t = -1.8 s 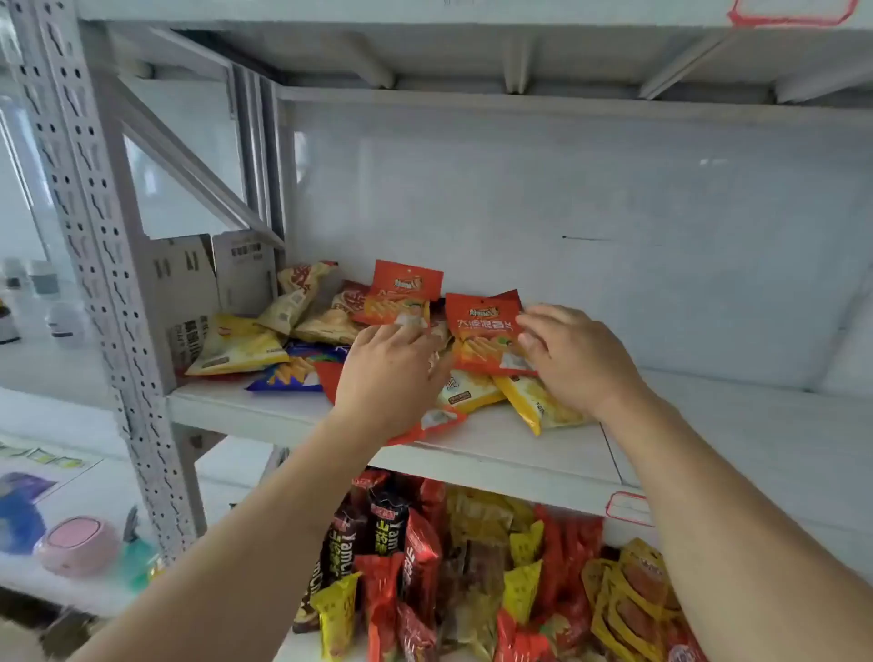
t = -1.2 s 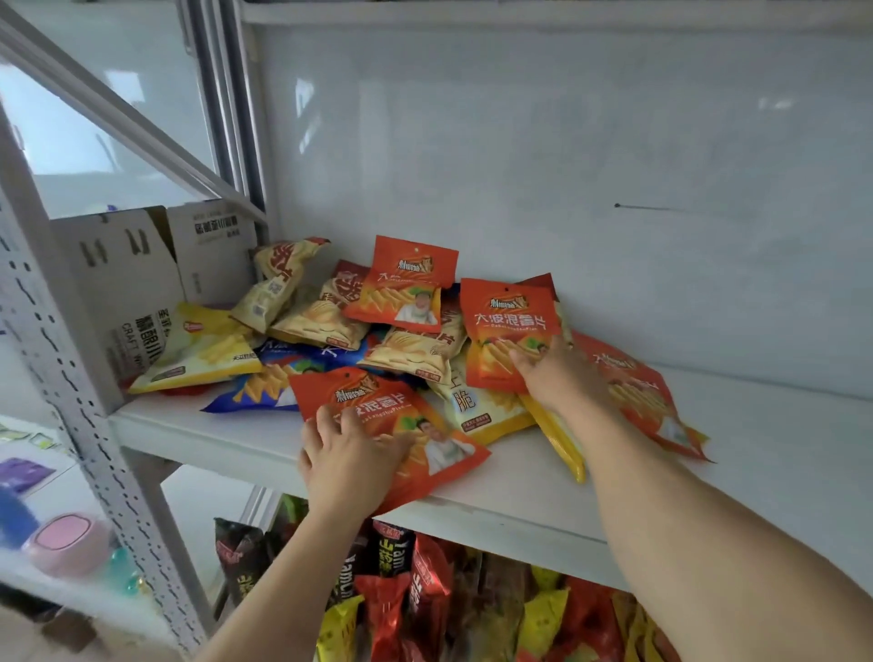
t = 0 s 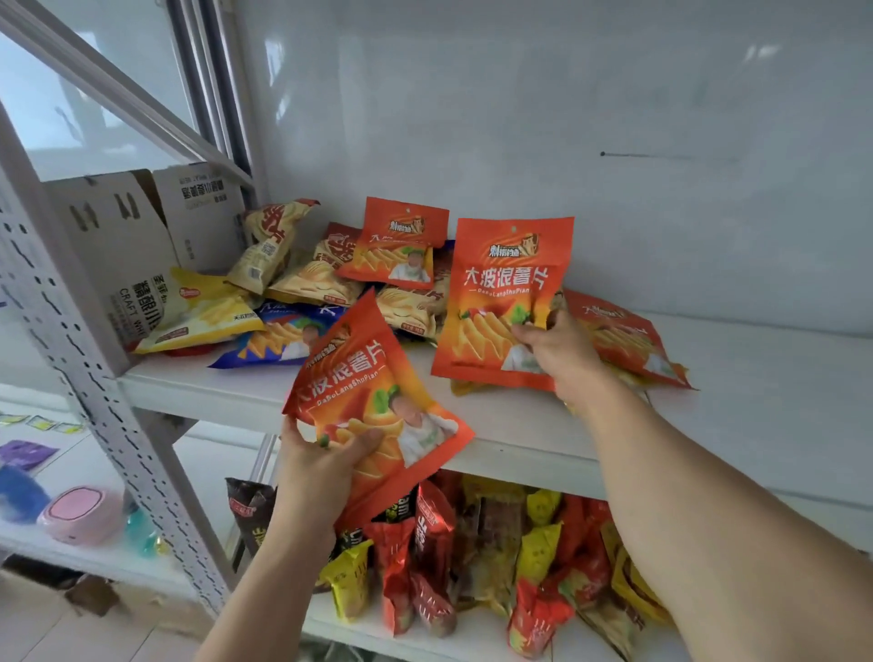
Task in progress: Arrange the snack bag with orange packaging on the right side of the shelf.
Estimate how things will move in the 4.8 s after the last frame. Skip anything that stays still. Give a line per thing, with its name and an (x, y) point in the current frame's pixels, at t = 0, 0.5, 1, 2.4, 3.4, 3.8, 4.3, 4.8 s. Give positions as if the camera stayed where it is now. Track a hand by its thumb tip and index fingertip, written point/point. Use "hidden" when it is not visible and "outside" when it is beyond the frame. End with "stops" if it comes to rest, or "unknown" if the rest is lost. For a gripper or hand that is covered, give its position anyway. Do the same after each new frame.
orange chip bag: (374, 410) (642, 447) outside outside outside outside stops
orange chip bag: (503, 303) (789, 328) outside outside outside stops
left hand: (386, 432)/(338, 403) (657, 488)/(641, 461) outside outside outside outside (796, 385)/(758, 376) (654, 350)/(626, 349)
right hand: (507, 323)/(519, 318) (792, 358)/(794, 366) outside outside outside outside (844, 371)/(818, 369) (682, 331)/(675, 345)

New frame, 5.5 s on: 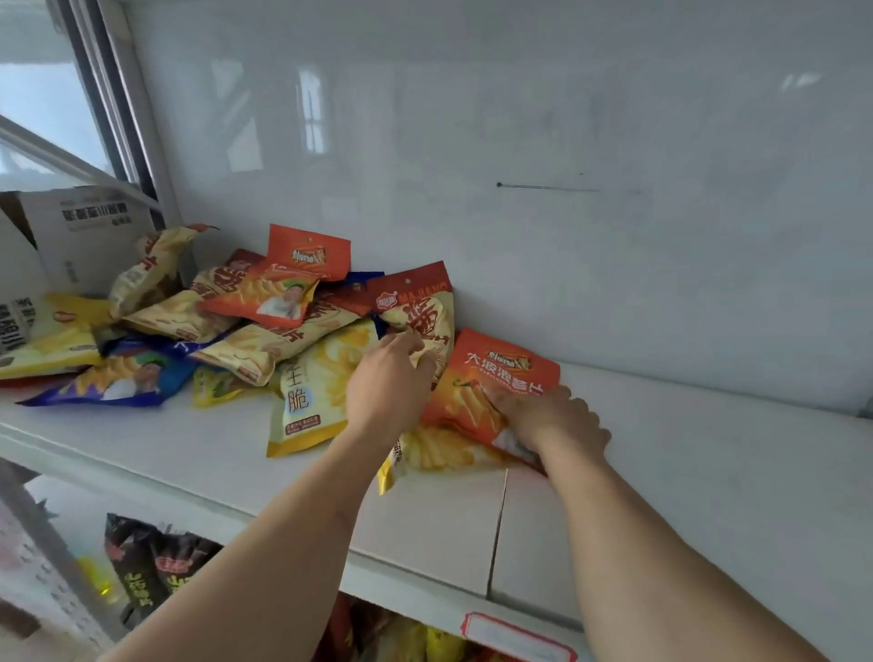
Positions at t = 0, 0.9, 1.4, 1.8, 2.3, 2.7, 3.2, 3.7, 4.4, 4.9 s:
orange chip bag: (491, 393) (472, 349) (360, 305) (353, 309) (362, 313) (470, 317) (834, 453) outside outside outside
orange chip bag: (282, 277) (282, 277) (282, 277) (294, 281) (286, 280) (325, 278) (583, 408) (836, 442) outside outside
left hand: (425, 344)/(418, 336) (375, 350)/(380, 345) (274, 286)/(271, 271) (286, 276)/(247, 276) (286, 298)/(271, 297) (325, 290)/(328, 280) (571, 436)/(578, 417) (823, 461)/(823, 439) outside outside
right hand: (485, 380)/(558, 399) (485, 356)/(502, 367) (355, 320)/(363, 314) (347, 312)/(355, 323) (356, 318)/(362, 329) (458, 341)/(468, 351) (843, 501)/(868, 516) outside outside outside

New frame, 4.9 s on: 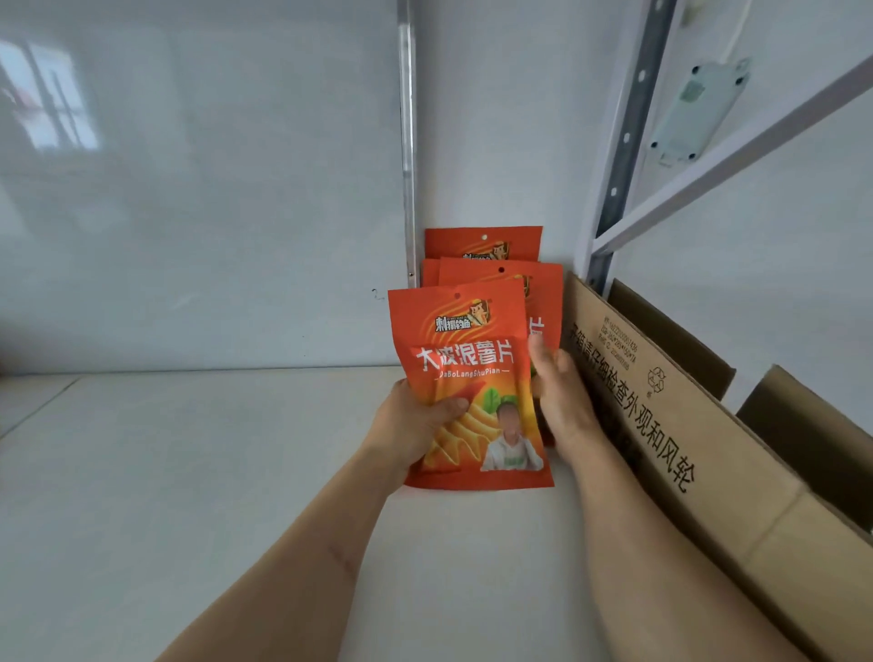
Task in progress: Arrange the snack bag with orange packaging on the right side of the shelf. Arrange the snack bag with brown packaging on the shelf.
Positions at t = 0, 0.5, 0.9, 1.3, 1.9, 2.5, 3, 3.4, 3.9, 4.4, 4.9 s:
orange chip bag: (539, 307) (527, 287) (530, 276) (518, 282) stops
orange chip bag: (471, 385) (481, 378) (482, 366) (478, 376) (499, 385) stops
left hand: (476, 403)/(460, 384) (492, 439)/(462, 380) (487, 423)/(458, 373) (454, 422)/(403, 383) (51, 488)/(65, 462) outside outside outside outside outside outside
right hand: (531, 333)/(526, 342) (504, 361)/(519, 349) (504, 351)/(521, 345) (504, 349)/(553, 317) (175, 454)/(187, 450) outside outside outside outside outside outside

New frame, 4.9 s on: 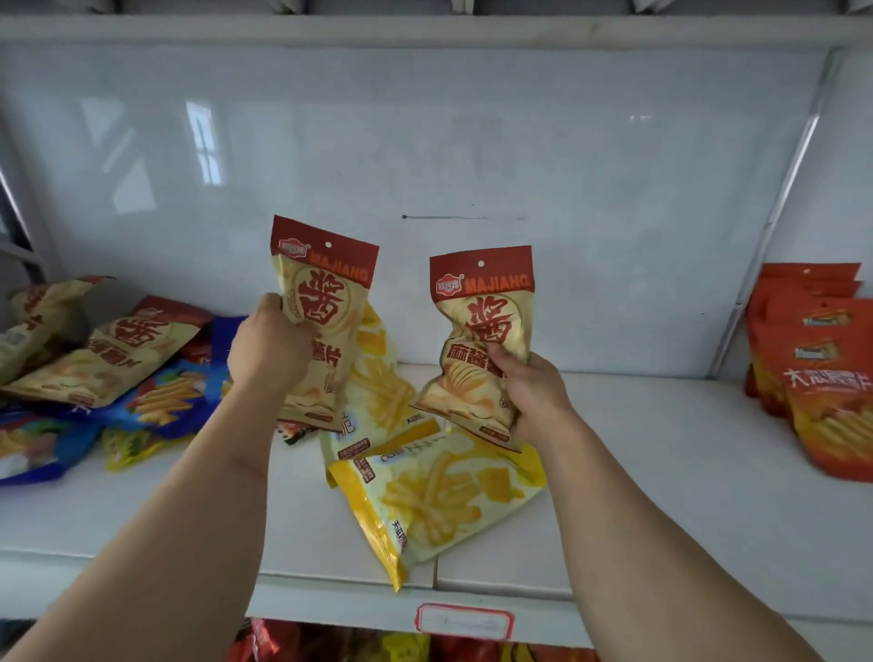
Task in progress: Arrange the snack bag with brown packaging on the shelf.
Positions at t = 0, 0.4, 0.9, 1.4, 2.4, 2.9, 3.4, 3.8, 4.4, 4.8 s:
brown and cream snack bag: (479, 345) (485, 343) (649, 338) (713, 342) (671, 296) stops
brown and cream snack bag: (321, 321) (349, 312) (556, 341) (672, 369) (697, 358) (693, 369) (700, 375) stops
left hand: (310, 320)/(289, 317) (344, 298)/(327, 297) (550, 325)/(530, 321) (669, 363)/(649, 359) (691, 356)/(665, 348) (674, 355)/(635, 349) (587, 399)/(569, 395) (421, 412)/(405, 405) (132, 401)/(127, 404) (20, 332)/outside
right hand: (485, 342)/(482, 352) (491, 339)/(488, 349) (655, 334)/(650, 345) (717, 331)/(697, 345) (709, 340)/(704, 350) (717, 343)/(724, 347) (629, 407)/(630, 398) (473, 416)/(469, 408) (202, 382)/(213, 385) (110, 333)/(167, 343)

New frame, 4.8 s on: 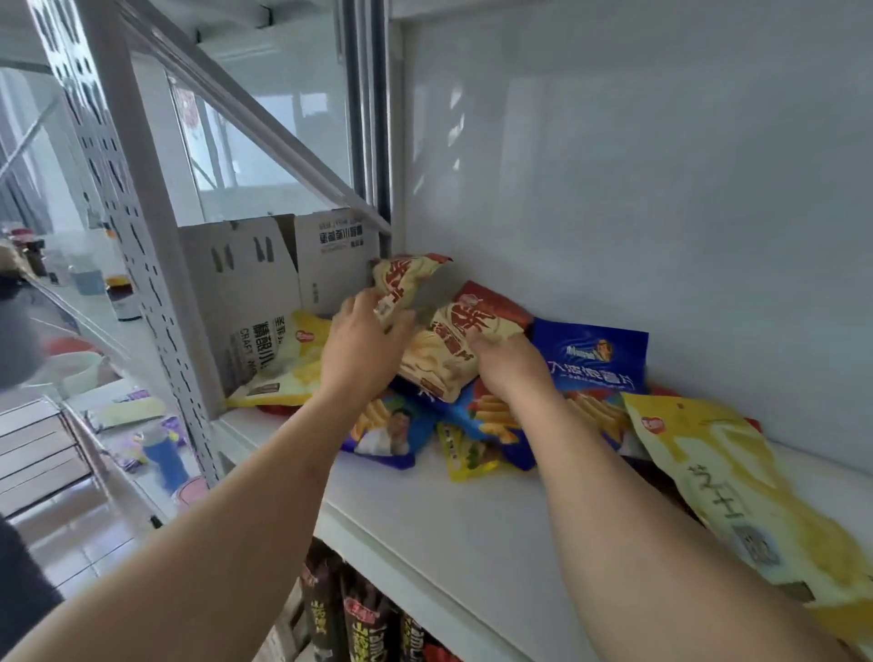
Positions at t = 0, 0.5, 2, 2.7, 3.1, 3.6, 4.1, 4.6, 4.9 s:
brown and cream snack bag: (457, 341) (450, 340) (634, 382) outside outside outside outside outside outside
brown and cream snack bag: (401, 284) (396, 309) (491, 326) outside outside outside outside outside outside
left hand: (408, 311)/(381, 296) (402, 291)/(389, 301) (500, 352)/(503, 339) outside outside outside outside outside outside
right hand: (468, 326)/(499, 343) (431, 335)/(482, 337) (582, 382)/(599, 380) outside unknown

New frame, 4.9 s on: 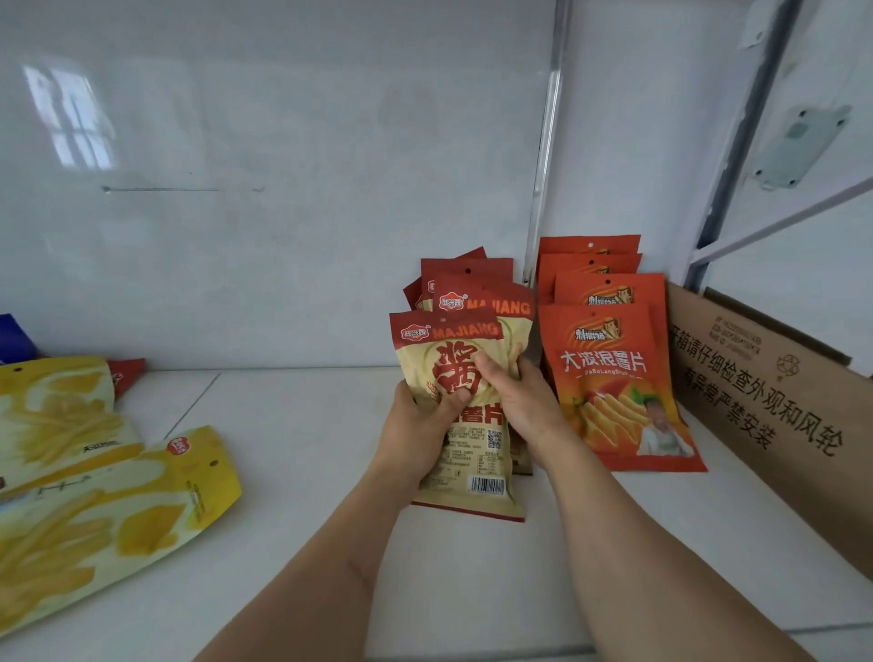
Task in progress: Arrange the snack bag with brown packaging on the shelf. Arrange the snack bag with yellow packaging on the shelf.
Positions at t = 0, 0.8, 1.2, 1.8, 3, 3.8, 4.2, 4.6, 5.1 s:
brown and cream snack bag: (458, 414) (469, 388) (465, 389) (452, 386) stops
yellow snack bag: (57, 416) (57, 416) (57, 416) (57, 416) outside outside outside outside (3, 384)
yellow snack bag: (109, 519) (109, 519) (109, 519) (109, 519) (68, 472) (79, 499) (69, 484) (88, 444) (95, 423)
left hand: (473, 390)/(441, 384) (496, 401)/(434, 349) (452, 384)/(389, 352) (144, 416)/(151, 402) outside outside outside outside outside
right hand: (469, 351)/(478, 352) (480, 340)/(494, 340) (482, 322)/(532, 326) (201, 459)/(228, 465) (87, 428)/(142, 426) (51, 457)/(166, 486) (12, 448)/(128, 456) (44, 450)/(169, 486) (53, 425)/(130, 444)

